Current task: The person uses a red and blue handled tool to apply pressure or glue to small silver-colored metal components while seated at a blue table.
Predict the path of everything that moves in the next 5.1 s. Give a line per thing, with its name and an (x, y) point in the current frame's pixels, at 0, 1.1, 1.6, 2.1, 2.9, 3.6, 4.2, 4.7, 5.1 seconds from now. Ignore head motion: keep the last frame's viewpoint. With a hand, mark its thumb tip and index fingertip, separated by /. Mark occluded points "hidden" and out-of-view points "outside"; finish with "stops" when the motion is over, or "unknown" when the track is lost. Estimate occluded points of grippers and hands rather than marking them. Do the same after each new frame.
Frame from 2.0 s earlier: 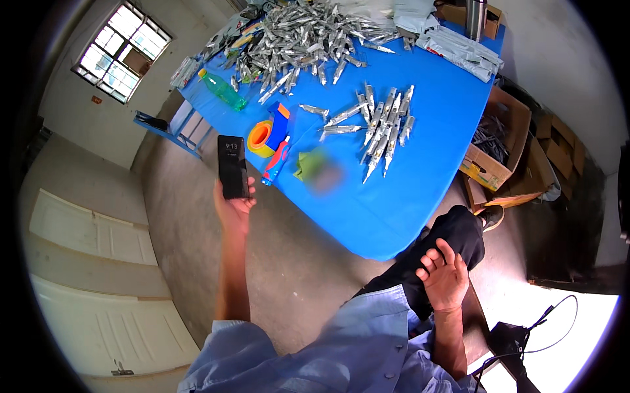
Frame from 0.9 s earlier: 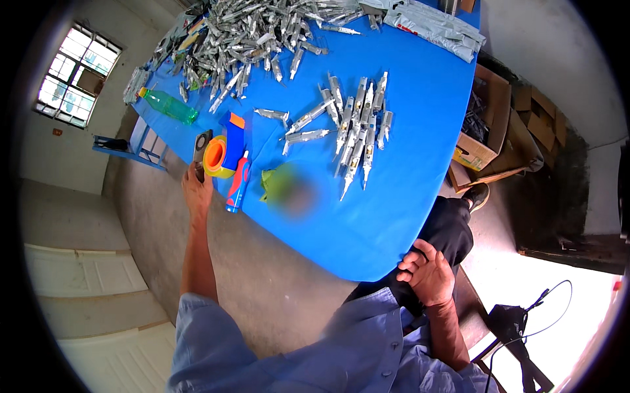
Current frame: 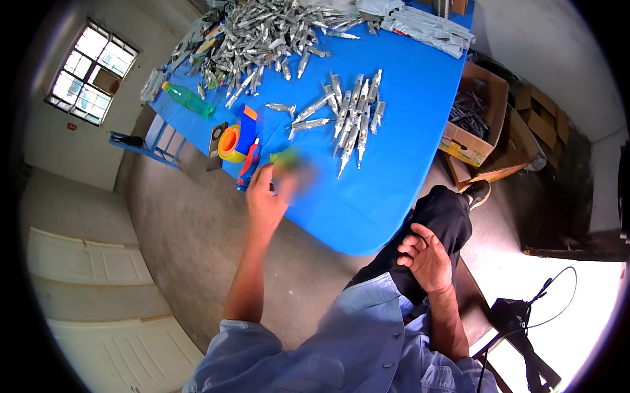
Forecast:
green cloth: (285, 159) (285, 159) (285, 159) (285, 159) (281, 161) (272, 163) stops
silver metal component: (310, 124) (310, 124) (310, 124) (310, 124) (310, 124) (310, 124) (312, 124) (284, 130) (416, 261)
left hand: (288, 175)/(279, 167) (301, 177)/(294, 168) (302, 177)/(295, 168) (303, 176)/(296, 169) (291, 168)/(277, 159) (274, 169)/(264, 161) (306, 134)/(303, 119) (283, 136)/(281, 127) (388, 252)/(398, 242)

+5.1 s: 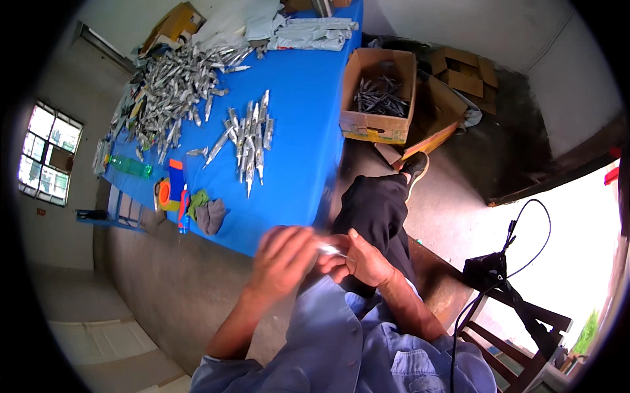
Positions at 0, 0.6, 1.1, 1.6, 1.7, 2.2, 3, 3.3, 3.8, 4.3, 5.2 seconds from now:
silver metal component: (332, 252) (322, 247) (317, 254) (307, 262) (307, 259) (309, 256) (313, 257) (313, 256) (314, 255) (313, 254) (307, 257)
left hand: (304, 250)/(307, 239) (318, 271)/(323, 261) (313, 262)/(313, 251) (311, 265)/(318, 263) (312, 261)/(321, 260) (316, 258)/(323, 251) (322, 260)/(331, 252) (322, 259)/(330, 251) (323, 259)/(334, 253) (320, 256)/(330, 252) (316, 257)/(327, 254)
right hand: (349, 232)/(320, 245) (337, 255)/(320, 250) (323, 269)/(315, 257) (312, 272)/(312, 260) (315, 271)/(313, 259) (321, 270)/(318, 258) (328, 276)/(324, 261) (330, 276)/(325, 260) (334, 269)/(325, 261) (329, 271)/(322, 259) (320, 271)/(315, 261)

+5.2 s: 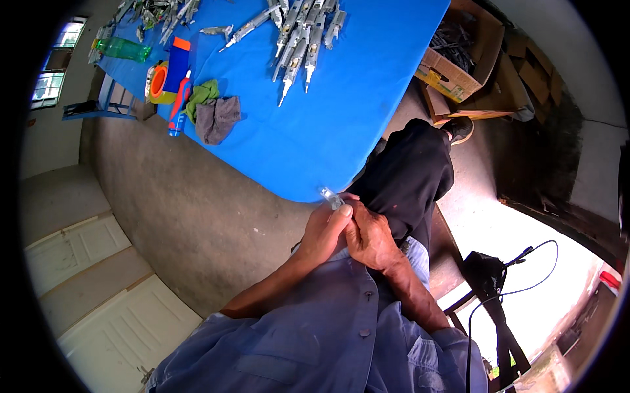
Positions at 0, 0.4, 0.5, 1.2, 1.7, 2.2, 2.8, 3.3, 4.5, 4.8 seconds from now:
silver metal component: (334, 200) (340, 197) (348, 201) (349, 212) (347, 212) (348, 213) (351, 212) (345, 219) (344, 224) (345, 227)
left hand: (347, 206)/(356, 200) (346, 207)/(349, 202) (343, 215)/(343, 206) (338, 208)/(335, 204) (332, 203)/(332, 205) (332, 204)/(333, 205) (334, 215)/(339, 204) (323, 218)/(333, 216) (324, 225)/(325, 220) (321, 225)/(323, 211)
right hand: (343, 221)/(340, 206) (340, 217)/(341, 201) (343, 218)/(348, 200) (338, 223)/(350, 207) (338, 224)/(348, 210) (339, 226)/(346, 209) (341, 224)/(347, 209) (340, 233)/(340, 218) (339, 235)/(339, 220) (342, 238)/(343, 223)

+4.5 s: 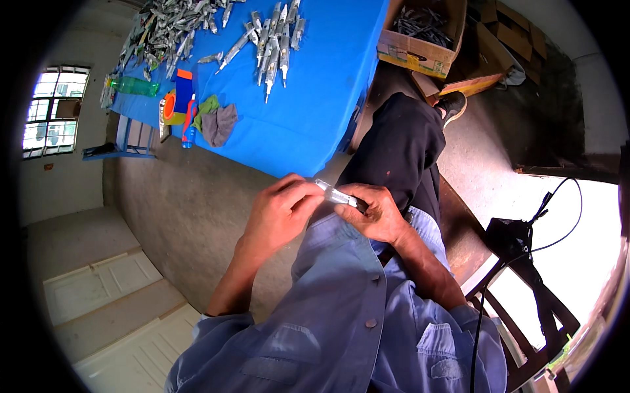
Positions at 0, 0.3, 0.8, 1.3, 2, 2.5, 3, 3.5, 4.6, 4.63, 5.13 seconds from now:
left hand: (318, 196)/(317, 190) (315, 196)/(314, 183) (321, 202)/(320, 198) (323, 203)/(320, 198) (320, 200)/(321, 200) (319, 201)/(319, 202) (319, 202)/(318, 203) (322, 201)/(320, 202) (328, 194)/(326, 200) stops

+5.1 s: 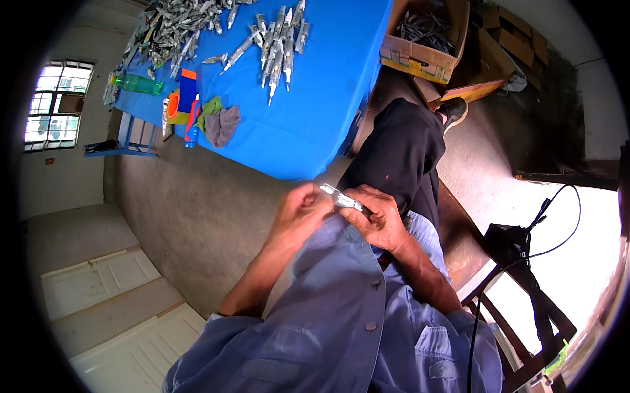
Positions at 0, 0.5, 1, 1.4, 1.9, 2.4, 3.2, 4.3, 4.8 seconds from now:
silver metal component: (344, 199) (344, 199) (347, 195) (347, 197) (347, 196) (346, 197) (345, 202) (366, 160) (379, 154)
left hand: (329, 199)/(327, 204) (331, 198)/(327, 205) (328, 196)/(329, 202) (332, 198)/(327, 204) (335, 199)/(338, 203) (326, 196)/(326, 180) (331, 199)/(331, 192) (199, 133)/(191, 127) (208, 128)/(196, 121)
right hand: (345, 213)/(343, 199) (342, 213)/(342, 197) (348, 209)/(343, 195) (349, 212)/(342, 196) (346, 212)/(343, 195) (348, 212)/(343, 198) (346, 215)/(342, 200) (366, 171)/(357, 161) (380, 156)/(369, 154)

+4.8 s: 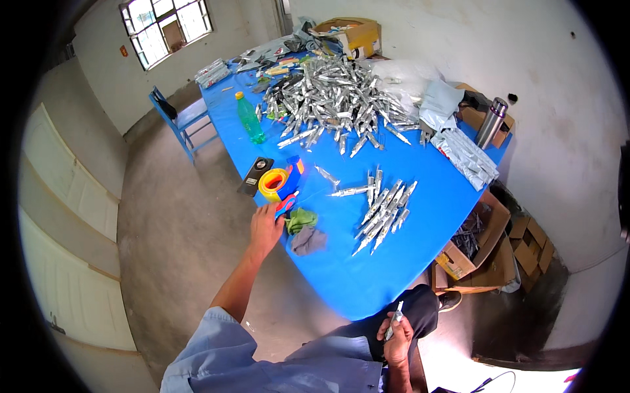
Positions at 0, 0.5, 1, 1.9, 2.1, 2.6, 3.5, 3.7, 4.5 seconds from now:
red and blue handled tool: (285, 204) (273, 197) (372, 312) (395, 331) (395, 332) (389, 328) (388, 330) stops
left hand: (282, 216)/(278, 203) (266, 206)/(266, 203) (345, 309)/(348, 303) (366, 330)/(368, 316) (366, 330)/(370, 317) (360, 328)/(364, 315) (364, 328)/(360, 317) (364, 328)/(360, 317) (359, 331)/(358, 319)
right hand: (395, 321)/(388, 316) (393, 319)/(382, 313) (386, 320)/(379, 314) (387, 327)/(386, 317) (389, 327)/(387, 317) (385, 323)/(382, 312) (382, 323)/(385, 311) (384, 323)/(385, 311) (377, 324)/(382, 311)

